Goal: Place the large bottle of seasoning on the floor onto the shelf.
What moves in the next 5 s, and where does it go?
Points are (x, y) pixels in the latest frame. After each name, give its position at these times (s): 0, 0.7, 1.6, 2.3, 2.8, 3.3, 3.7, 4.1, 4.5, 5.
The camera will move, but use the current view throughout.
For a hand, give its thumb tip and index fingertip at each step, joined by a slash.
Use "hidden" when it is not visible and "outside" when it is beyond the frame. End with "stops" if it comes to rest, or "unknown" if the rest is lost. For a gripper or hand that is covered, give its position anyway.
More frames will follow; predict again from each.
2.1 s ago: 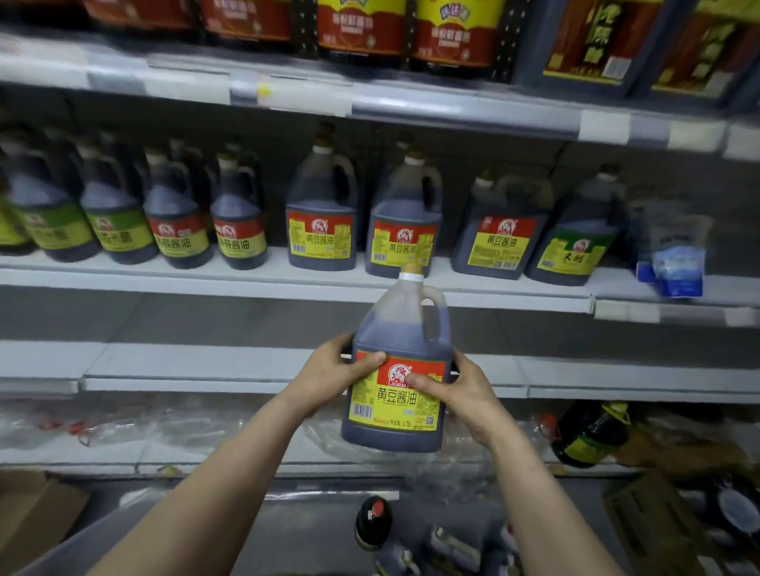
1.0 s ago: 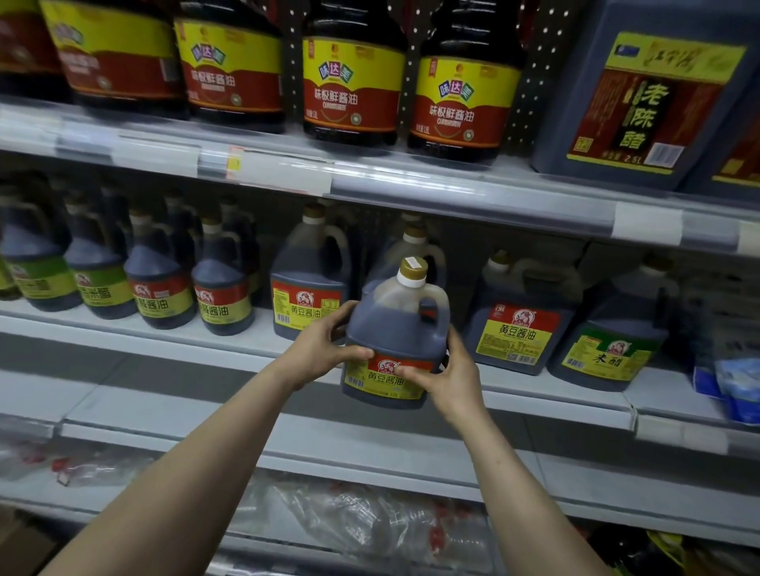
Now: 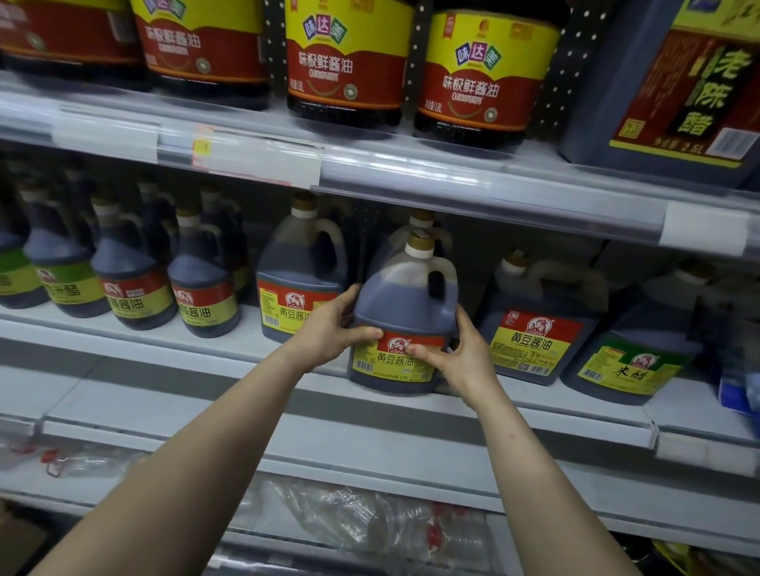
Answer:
rounded soy sauce jug with gold cap: (404, 318) (407, 306) (409, 302) stops
left hand: (377, 332)/(365, 285) (385, 315)/(374, 291) (381, 337)/(372, 323) (314, 447)/(319, 409) outside/(246, 572) outside outside outside outside outside
right hand: (405, 346)/(445, 301) (409, 329)/(449, 297) (417, 336)/(439, 319) (348, 447)/(401, 403) outside/(327, 561) outside outside outside outside outside

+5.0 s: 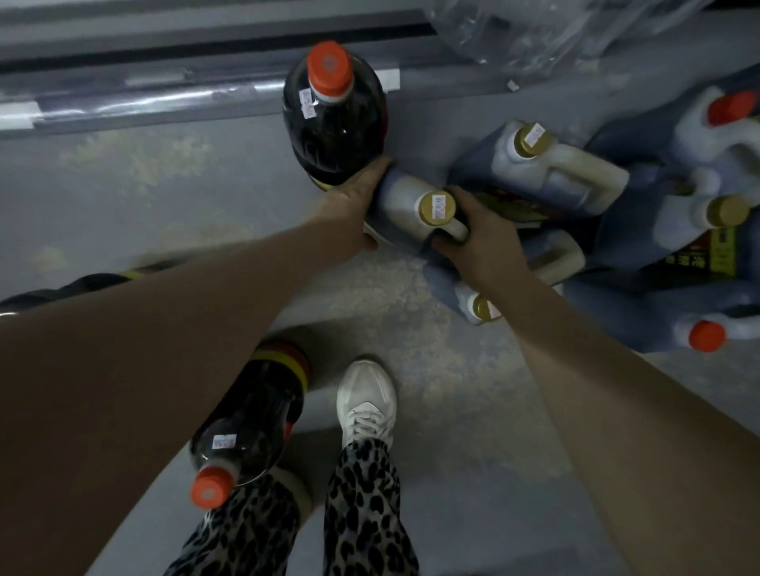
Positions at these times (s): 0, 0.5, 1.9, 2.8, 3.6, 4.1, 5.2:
rounded soy sauce jug with gold cap: (414, 214) (358, 252) (348, 337) hidden hidden hidden hidden
left hand: (374, 247)/(384, 156) (326, 280)/(336, 211) (284, 372)/(301, 262) unknown
right hand: (433, 234)/(443, 187) (387, 274)/(388, 218) (393, 385)/(408, 316) unknown

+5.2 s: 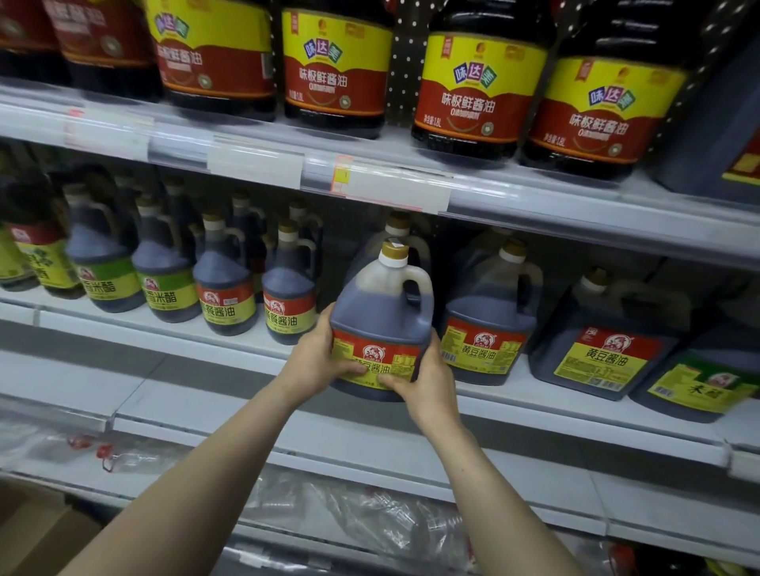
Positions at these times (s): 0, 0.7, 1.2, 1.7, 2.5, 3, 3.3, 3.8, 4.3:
rounded soy sauce jug with gold cap: (381, 323) (382, 308) (386, 293) (385, 290) (388, 306) stops
left hand: (365, 369)/(341, 304) (368, 347)/(344, 291) (371, 335)/(348, 293) (365, 350)/(343, 316) outside/(397, 510) outside outside outside outside
right hand: (377, 375)/(423, 322) (381, 352)/(423, 310) (384, 339)/(420, 308) (392, 348)/(418, 332) outside/(464, 533) outside outside outside outside

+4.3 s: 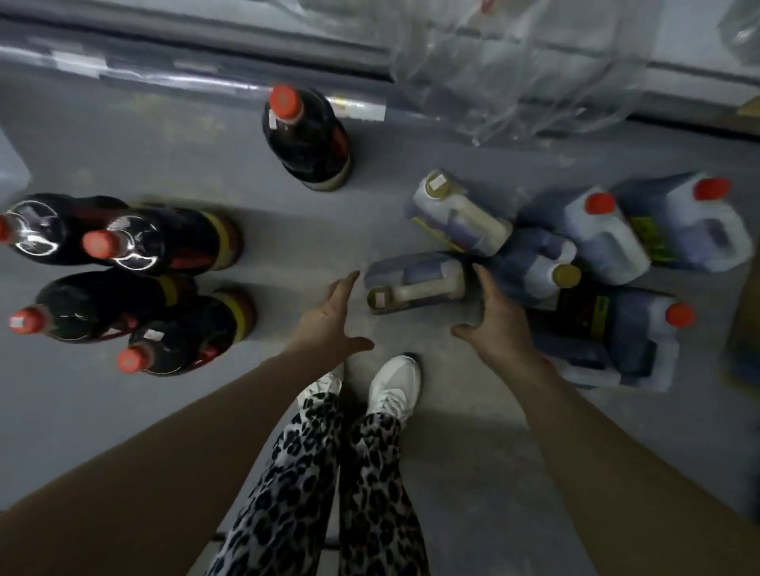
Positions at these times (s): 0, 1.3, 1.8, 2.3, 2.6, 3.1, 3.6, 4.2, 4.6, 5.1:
square soy sauce jug with gold cap: (414, 283) (362, 308) (377, 306) (562, 143) hidden hidden hidden hidden hidden hidden
left hand: (374, 342)/(354, 270) (342, 305)/(328, 270) (310, 268)/(301, 212) unknown
right hand: (449, 328)/(475, 263) (376, 325)/(389, 301) (419, 330)/(427, 291) unknown

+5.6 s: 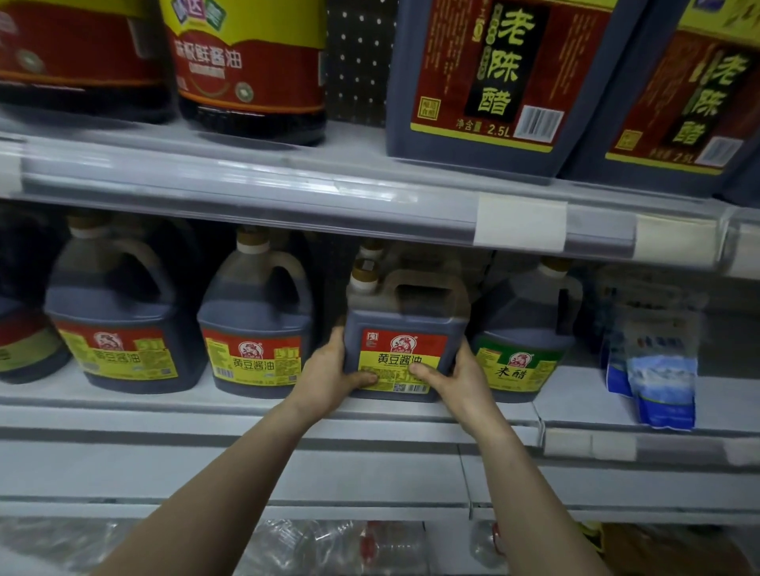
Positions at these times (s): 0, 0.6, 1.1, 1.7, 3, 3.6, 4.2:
square soy sauce jug with gold cap: (404, 335) (397, 323) (395, 301) stops
left hand: (375, 374)/(354, 329) (375, 368)/(349, 334) (372, 425)/(348, 371) outside outside outside outside
right hand: (408, 364)/(432, 333) (407, 352)/(438, 331) (427, 412)/(447, 376) outside outside outside outside

